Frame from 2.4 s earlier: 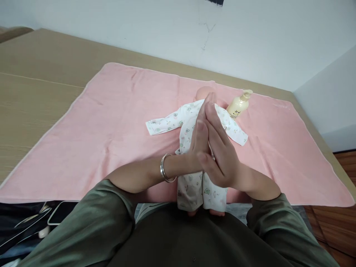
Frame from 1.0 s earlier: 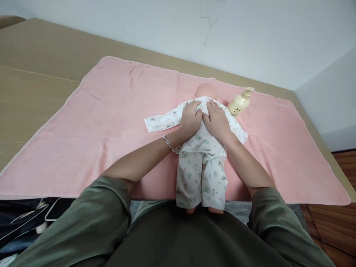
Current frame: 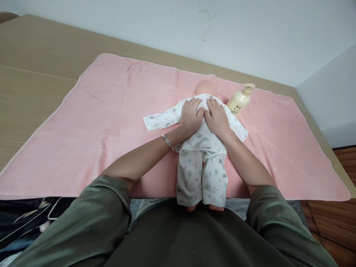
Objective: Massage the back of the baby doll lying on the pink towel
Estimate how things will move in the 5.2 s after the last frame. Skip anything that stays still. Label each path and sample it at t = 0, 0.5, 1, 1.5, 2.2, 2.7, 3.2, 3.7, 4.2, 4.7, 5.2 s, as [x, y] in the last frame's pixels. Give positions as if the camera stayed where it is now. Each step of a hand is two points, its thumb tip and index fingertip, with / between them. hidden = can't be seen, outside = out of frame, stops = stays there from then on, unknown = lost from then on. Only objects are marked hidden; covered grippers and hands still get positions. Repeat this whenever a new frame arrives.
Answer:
left hand: [200, 108]/[203, 101] [202, 109]/[202, 101] [202, 111]/[204, 102] [206, 112]/[205, 104] [204, 115]/[203, 104] [204, 111]/[201, 104] [205, 113]/[202, 104] [206, 113]/[202, 105] [202, 108]/[200, 105] [203, 111]/[201, 111] [204, 113]/[201, 111]
right hand: [205, 110]/[206, 99] [207, 112]/[211, 102] [205, 106]/[208, 100] [208, 106]/[210, 100] [211, 107]/[212, 105] [210, 110]/[210, 113] [209, 109]/[211, 108] stops

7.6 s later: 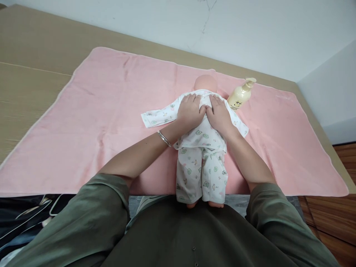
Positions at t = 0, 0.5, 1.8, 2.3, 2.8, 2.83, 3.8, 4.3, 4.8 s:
left hand: [202, 105]/[201, 97] [203, 108]/[200, 101] [204, 111]/[204, 102] [203, 109]/[200, 103] [201, 105]/[200, 99] [201, 105]/[200, 99] [201, 106]/[200, 97] [202, 105]/[200, 102] [201, 108]/[197, 106]
right hand: [207, 106]/[207, 96] [207, 106]/[208, 96] [211, 103]/[212, 98] [208, 105]/[210, 97] [208, 110]/[208, 104] [208, 110]/[208, 103] [208, 108]/[209, 96] [206, 110]/[209, 100] [211, 105]/[212, 100]

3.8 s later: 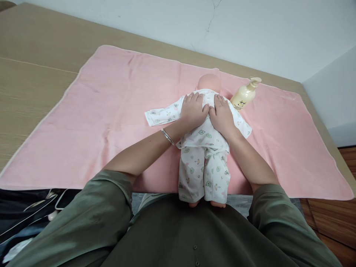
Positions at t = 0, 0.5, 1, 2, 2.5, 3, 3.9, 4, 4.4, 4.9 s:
left hand: [205, 105]/[204, 97] [205, 104]/[204, 101] [205, 107]/[200, 105] [205, 104]/[201, 103] [204, 103]/[200, 104] [205, 103]/[200, 101] [206, 104]/[204, 99] [205, 103]/[204, 98] [208, 110]/[209, 101] [207, 107]/[206, 102]
right hand: [212, 107]/[213, 96] [210, 109]/[213, 99] [215, 105]/[216, 99] [212, 111]/[213, 112] [211, 110]/[212, 110] [211, 105]/[214, 101] [210, 107]/[213, 105] [209, 110]/[212, 107] [215, 105]/[212, 104] [213, 105]/[211, 106]

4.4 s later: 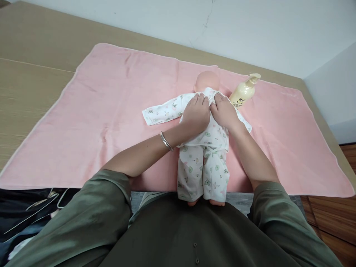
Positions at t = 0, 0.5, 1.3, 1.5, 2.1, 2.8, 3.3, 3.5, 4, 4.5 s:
left hand: [207, 107]/[207, 98] [205, 104]/[204, 100] [205, 104]/[205, 99] [203, 102]/[204, 95] [203, 101]/[206, 93] [202, 101]/[204, 93] [202, 101]/[205, 94] [202, 101]/[204, 93] [202, 101]/[204, 94] [217, 104]/[219, 96]
right hand: [213, 103]/[211, 101] [211, 103]/[209, 104] [210, 103]/[209, 95] [208, 108]/[205, 102] [208, 103]/[205, 93] [210, 103]/[207, 90] [209, 105]/[207, 92] [214, 102]/[213, 88] [208, 106]/[205, 97] [231, 89]/[226, 77]

